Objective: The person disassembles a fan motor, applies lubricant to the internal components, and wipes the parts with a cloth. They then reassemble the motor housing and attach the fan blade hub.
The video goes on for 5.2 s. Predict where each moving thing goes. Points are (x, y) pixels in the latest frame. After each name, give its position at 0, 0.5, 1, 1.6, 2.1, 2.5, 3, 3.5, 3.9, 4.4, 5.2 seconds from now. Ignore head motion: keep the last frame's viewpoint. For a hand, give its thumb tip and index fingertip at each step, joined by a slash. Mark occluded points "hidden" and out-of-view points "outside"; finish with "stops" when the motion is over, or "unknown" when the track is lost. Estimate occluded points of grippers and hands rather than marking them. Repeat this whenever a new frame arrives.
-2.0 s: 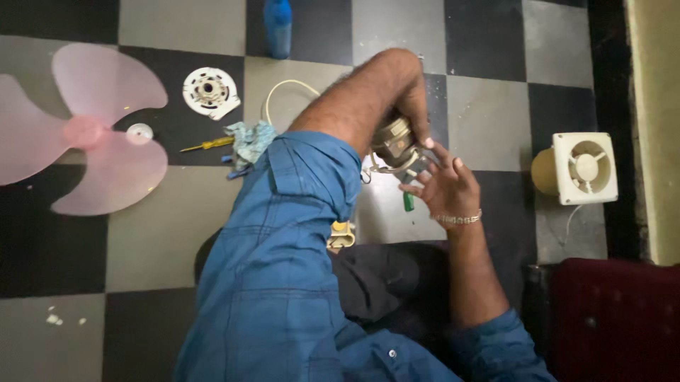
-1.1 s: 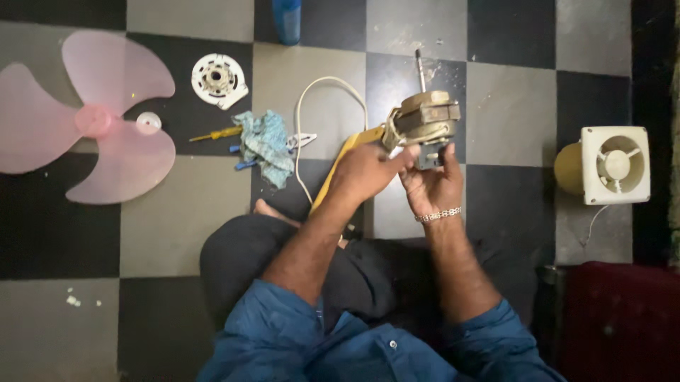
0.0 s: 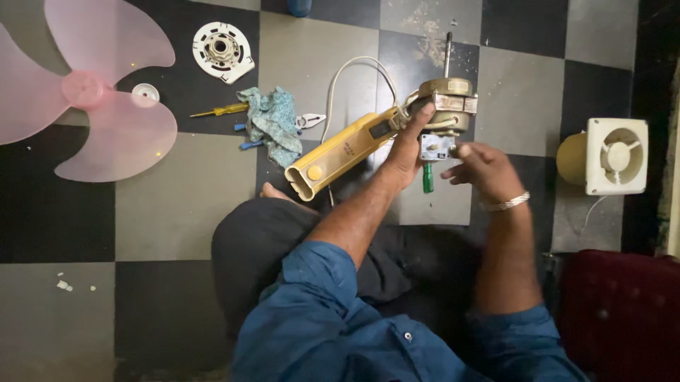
green-handled screwdriver: (428, 175) (429, 168) (606, 142) (533, 141) (542, 127) (546, 135) (518, 145) (503, 148) (508, 147) (511, 147) (526, 143)
left hand: (427, 107)/(447, 109) (424, 111)/(446, 116) (441, 123)/(452, 122) (441, 118)/(451, 122) (436, 121)/(447, 120) (440, 124)/(449, 119) (435, 122)/(444, 118) (436, 127)/(446, 121) (434, 125)/(445, 121) stops
right hand: (464, 148)/(453, 149) (425, 178)/(431, 171) (637, 138)/(664, 124) (550, 133)/(585, 116) (544, 112)/(589, 107) (545, 121)/(592, 108) (528, 146)/(544, 145) (515, 145)/(540, 143) (534, 155)/(548, 157) (524, 141)/(539, 139) (557, 158)/(575, 145)

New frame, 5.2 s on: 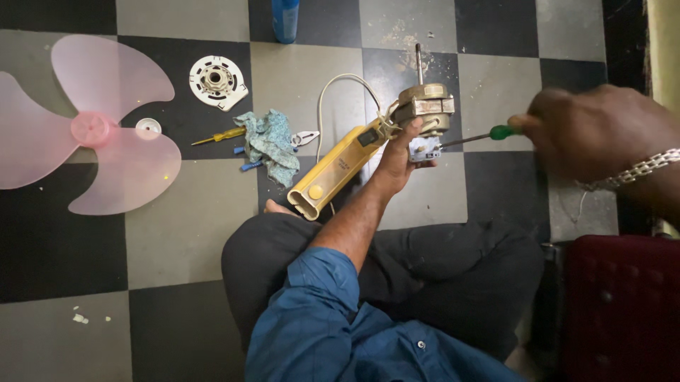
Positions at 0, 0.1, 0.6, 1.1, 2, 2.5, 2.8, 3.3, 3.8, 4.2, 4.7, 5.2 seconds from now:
green-handled screwdriver: (499, 133) (496, 135) (496, 135) (501, 131) (450, 167) (431, 181) stops
small metal screw: hidden hidden hidden hidden (437, 144) (440, 146) (436, 146) (437, 144) (440, 143) (440, 142) (439, 141) (464, 133)
right hand: (528, 143)/(545, 130) (505, 130)/(501, 120) (525, 141)/(537, 130) (514, 139)/(527, 126) (429, 168)/(429, 163) (452, 150)/(463, 143) (434, 144)/(441, 138) (434, 145)/(447, 140) (437, 144)/(447, 134) (435, 146)/(445, 137) (438, 144)/(441, 134) (467, 132)/(460, 131)

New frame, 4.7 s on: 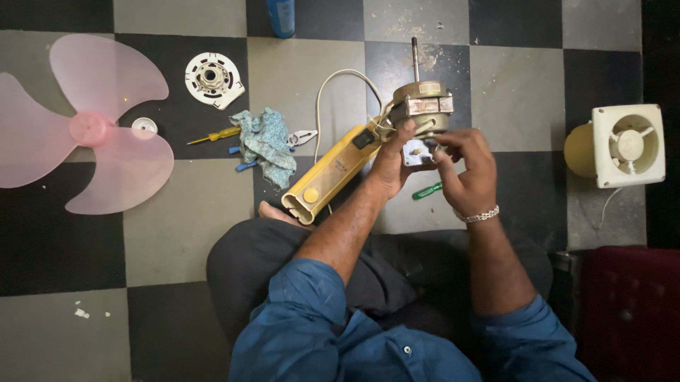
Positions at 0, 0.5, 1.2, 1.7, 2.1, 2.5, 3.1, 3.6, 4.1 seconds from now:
metal gearbox cover plate: (418, 152) (420, 154) (419, 153) (420, 150) (423, 148) (418, 149) (418, 151) (421, 149) (433, 144)
small metal screw: (437, 147) (465, 139) (464, 148) hidden hidden hidden hidden hidden hidden
left hand: (409, 125)/(427, 122) (408, 127)/(424, 122) (407, 126)/(425, 123) (409, 123)/(428, 125) (391, 114)/(425, 114) stops
right hand: (435, 151)/(439, 141) (469, 138)/(461, 136) (492, 138)/(478, 139) (424, 149)/(424, 152) (434, 154)/(459, 145) (403, 163)/(439, 144) (398, 165)/(440, 145) (406, 161)/(441, 146) (452, 146)/(453, 140)

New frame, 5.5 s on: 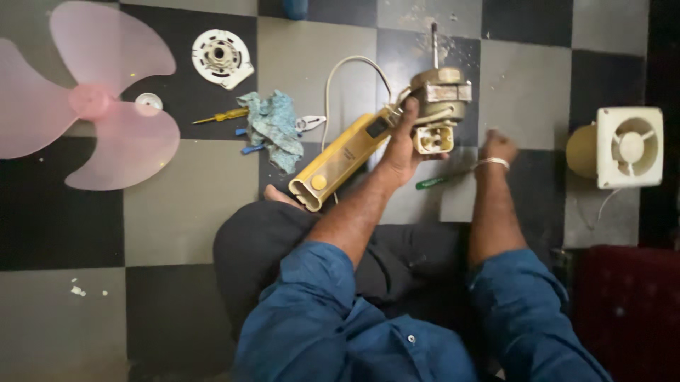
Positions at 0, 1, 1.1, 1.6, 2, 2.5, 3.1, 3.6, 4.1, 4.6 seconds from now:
fan motor with yellow stand arm: (437, 95) (480, 79) (480, 78) (454, 95) (445, 91) (445, 89) (446, 87) (450, 87) (455, 82) (450, 65)
blue oil bottle: (294, 8) outside outside (547, 16) (488, 151) (446, 157) (447, 152) (472, 139) (550, 121) (540, 118)
left hand: (409, 104)/(443, 112) (418, 81)/(437, 87) (421, 83)/(440, 88) (439, 104)/(458, 103) (413, 97)/(451, 104) (415, 94)/(450, 102) (415, 92)/(447, 98) (429, 97)/(456, 101) (442, 94)/(464, 98) (459, 78)/(468, 82)
right hand: (492, 121)/(489, 134) outside outside (643, 19)/(632, 4) (520, 150)/(534, 138) (466, 146)/(468, 148) (458, 160)/(469, 137) (444, 156)/(455, 144) (523, 145)/(561, 115) (522, 147)/(557, 102)

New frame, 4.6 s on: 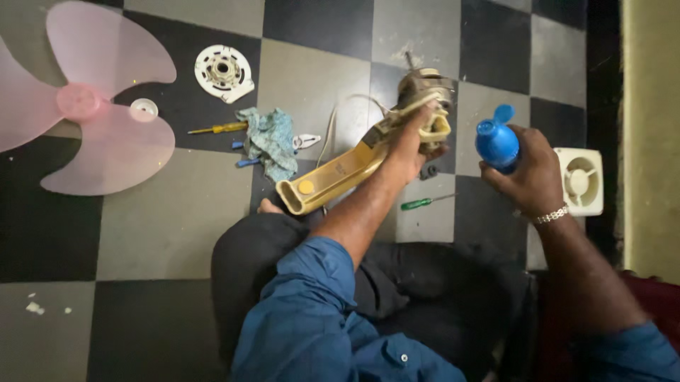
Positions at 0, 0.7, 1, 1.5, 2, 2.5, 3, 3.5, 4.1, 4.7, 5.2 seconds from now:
fan motor with yellow stand arm: (422, 98) (418, 103) (420, 103) (420, 103) (423, 102) (424, 103) (424, 104) (425, 104) (424, 105) (422, 109) (436, 104)
blue oil bottle: (497, 144) (479, 99) (484, 102) (484, 101) (488, 96) (488, 96) (488, 95) (485, 97) (484, 98) (488, 106) (514, 180)
left hand: (430, 108)/(437, 114) (431, 89)/(443, 108) (430, 90)/(443, 108) (433, 91)/(445, 110) (436, 91)/(449, 111) (437, 91)/(451, 111) (437, 92)/(451, 112) (438, 93)/(450, 112) (437, 93)/(450, 113) (437, 96)/(445, 114) (448, 128)/(451, 123)
right hand: (485, 168)/(511, 130) (484, 128)/(492, 85) (490, 130)/(501, 87) (494, 128)/(502, 87) (498, 123)/(503, 82) (501, 121)/(505, 81) (503, 119)/(504, 82) (501, 119)/(502, 83) (499, 120)/(500, 82) (486, 134)/(499, 92) (490, 191)/(513, 170)

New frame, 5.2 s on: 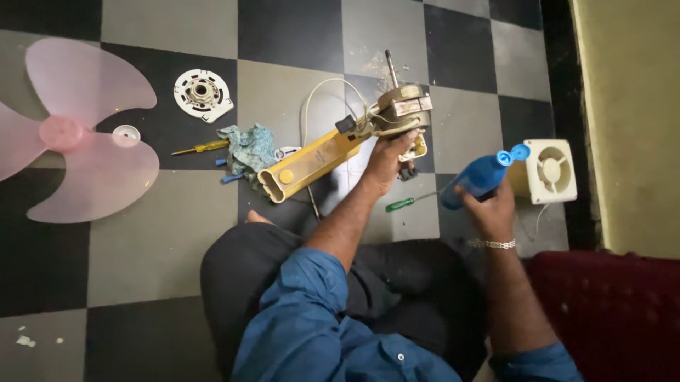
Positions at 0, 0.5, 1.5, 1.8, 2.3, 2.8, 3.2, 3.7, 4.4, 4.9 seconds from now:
fan motor with yellow stand arm: (399, 111) (399, 125) (393, 136) (392, 137) (392, 140) (397, 137) (396, 135) (389, 130) (390, 122) (394, 118)
blue oil bottle: (478, 178) (423, 160) (415, 168) (415, 168) (415, 168) (415, 168) (415, 168) (415, 168) (426, 171) (459, 145)
left hand: (413, 134)/(416, 129) (409, 151)/(411, 141) (391, 154)/(393, 141) (391, 153)/(395, 143) (391, 153)/(391, 141) (396, 153)/(400, 148) (395, 151)/(397, 144) (387, 144)/(394, 141) (385, 136)/(395, 136) (391, 133)/(402, 133)
right hand: (459, 190)/(478, 168) (398, 170)/(413, 157) (402, 85)/(387, 88) (395, 87)/(391, 94) (397, 81)/(387, 90) (389, 81)/(393, 94) (398, 76)/(395, 86) (429, 175)/(437, 163) (410, 181)/(431, 161) (465, 163)/(474, 124)

